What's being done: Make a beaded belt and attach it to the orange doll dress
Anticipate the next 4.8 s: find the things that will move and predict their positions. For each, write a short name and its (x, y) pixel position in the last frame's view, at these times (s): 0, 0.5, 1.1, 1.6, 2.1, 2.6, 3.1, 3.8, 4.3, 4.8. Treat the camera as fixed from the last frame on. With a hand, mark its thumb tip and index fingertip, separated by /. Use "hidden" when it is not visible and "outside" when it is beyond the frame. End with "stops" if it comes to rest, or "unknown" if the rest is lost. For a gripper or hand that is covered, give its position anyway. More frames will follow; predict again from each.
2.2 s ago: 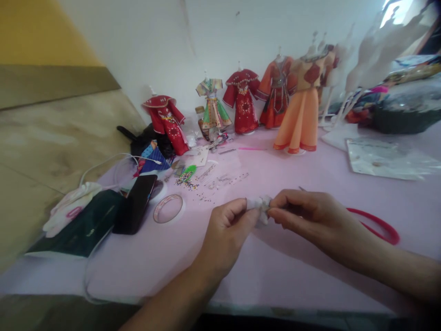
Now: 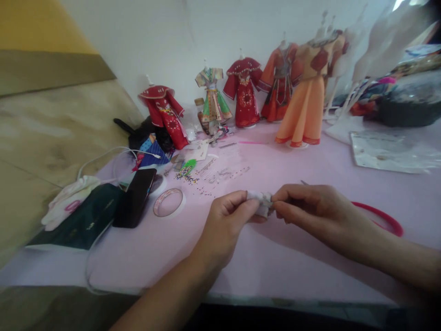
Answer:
purple beaded doll belt with dark tabs: (263, 201) (263, 203) (262, 201) (262, 206) (262, 203) (260, 203) (263, 207) (268, 216) (263, 213) (270, 217)
left hand: (263, 201)/(272, 212) (264, 200)/(271, 212) (268, 204)/(268, 212) (263, 200)/(268, 214) (267, 207)/(265, 217) (272, 208)/(265, 219) (268, 202)/(266, 220) (271, 215)/(275, 219) (277, 223)/(264, 217) (281, 222)/(264, 214)
right hand: (271, 206)/(273, 219) (272, 206)/(274, 220) (272, 208)/(277, 222) (269, 211)/(275, 226) (267, 214)/(275, 228) (268, 214)/(275, 229) (268, 216)/(272, 229) (270, 212)/(277, 218) (270, 219)/(279, 227) (278, 218)/(280, 226)

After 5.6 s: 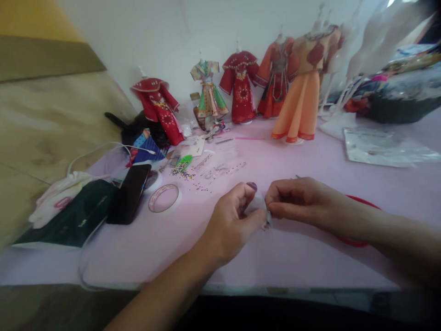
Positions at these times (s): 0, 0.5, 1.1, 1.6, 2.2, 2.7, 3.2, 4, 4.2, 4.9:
purple beaded doll belt with dark tabs: (260, 206) (261, 205) (262, 205) (263, 206) (267, 206) (266, 209) (252, 187) (263, 209) (263, 206) (270, 198)
left hand: (272, 213)/(260, 208) (274, 214)/(265, 207) (274, 208)/(267, 206) (280, 216)/(263, 204) (282, 209)/(270, 208) (286, 218)/(266, 205) (251, 177)/(255, 184) (270, 202)/(259, 207) (261, 201)/(250, 205) (266, 204)/(257, 206)
right hand: (267, 209)/(275, 217) (266, 210)/(277, 215) (266, 207)/(276, 216) (267, 215)/(278, 216) (266, 212)/(280, 218) (265, 208)/(281, 218) (265, 216)/(259, 205) (278, 164)/(270, 182) (275, 181)/(260, 193) (280, 185)/(285, 190)

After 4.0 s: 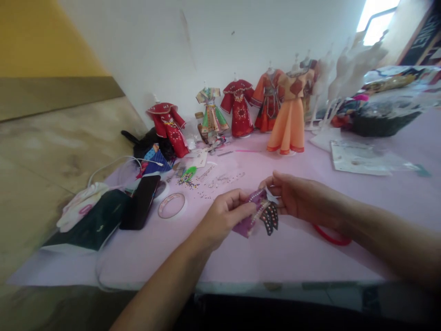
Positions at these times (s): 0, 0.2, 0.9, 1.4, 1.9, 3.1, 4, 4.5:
purple beaded doll belt with dark tabs: (258, 211) (257, 209) (263, 202) (260, 206) (262, 208) (264, 211) (260, 203) (263, 203)
left hand: (262, 205)/(255, 210) (256, 204)/(247, 209) (259, 207)/(253, 209) (258, 207)/(253, 206) (269, 224)/(263, 215) (274, 221)/(264, 229) (261, 212)/(258, 220) (263, 212)/(259, 220)
right hand: (268, 174)/(263, 189) (265, 187)/(255, 198) (269, 191)/(275, 195) (268, 204)/(266, 197) (267, 207)/(261, 203) (265, 214)/(261, 209) (267, 207)/(271, 207) (267, 214)/(266, 213)

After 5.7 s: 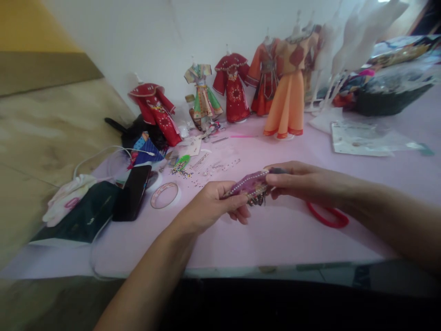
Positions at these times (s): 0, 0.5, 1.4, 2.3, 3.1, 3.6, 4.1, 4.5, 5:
purple beaded doll belt with dark tabs: (253, 185) (257, 192) (262, 216) (261, 220) (258, 218) stops
white tape roll: (165, 196) (165, 196) (165, 196) (165, 196) (168, 194) (197, 187) (227, 196) (228, 193) (236, 191)
left hand: (253, 198)/(248, 208) (262, 201)/(257, 207) (245, 205)/(236, 209) (251, 229)/(254, 222) (167, 205)/(173, 196) (194, 203)/(203, 181) (229, 214)/(233, 182) (233, 211)/(237, 181) (238, 212)/(249, 195)
right hand: (264, 180)/(263, 195) (261, 200)/(260, 206) (269, 194)/(275, 195) (261, 200)/(270, 205) (262, 183)/(266, 186) (258, 190)/(259, 195) (258, 212)/(234, 183) (260, 210)/(238, 196) (259, 201)/(252, 199)

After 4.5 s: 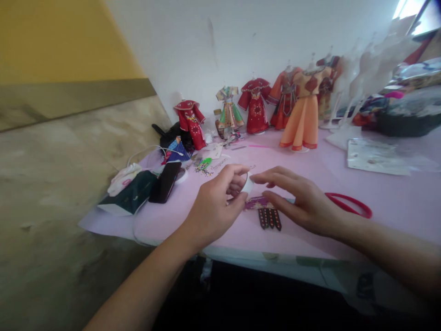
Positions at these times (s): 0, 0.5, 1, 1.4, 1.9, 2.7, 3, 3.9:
left hand: (246, 195)/(251, 173) (249, 197)/(259, 184) (247, 192)/(257, 179) (247, 193)/(259, 182) (247, 193)/(254, 181) (246, 191)/(252, 179) (243, 190)/(251, 179) (249, 194)/(255, 184)
right hand: (266, 196)/(251, 183) (266, 188)/(261, 189) (268, 187)/(257, 181) (267, 190)/(256, 182) (265, 193)/(256, 181) (267, 193)/(256, 184) (265, 199)/(251, 183) (265, 199)/(252, 191)

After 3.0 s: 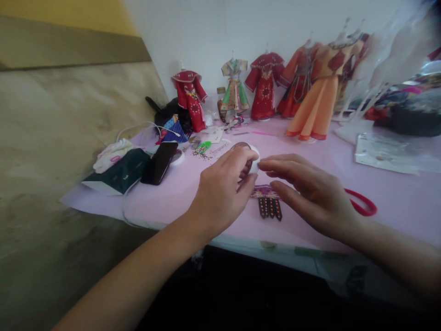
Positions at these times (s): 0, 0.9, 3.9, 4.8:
white tape roll: (247, 159) (247, 164) (223, 155) (233, 166)
red-handled scissors: (355, 200) (355, 200) hidden (292, 186)
left hand: (248, 175)/(260, 163) (253, 180)/(263, 169) (228, 157)/(227, 151) (240, 165)/(238, 157)
right hand: (273, 186)/(260, 167) (273, 186)/(259, 177) unknown

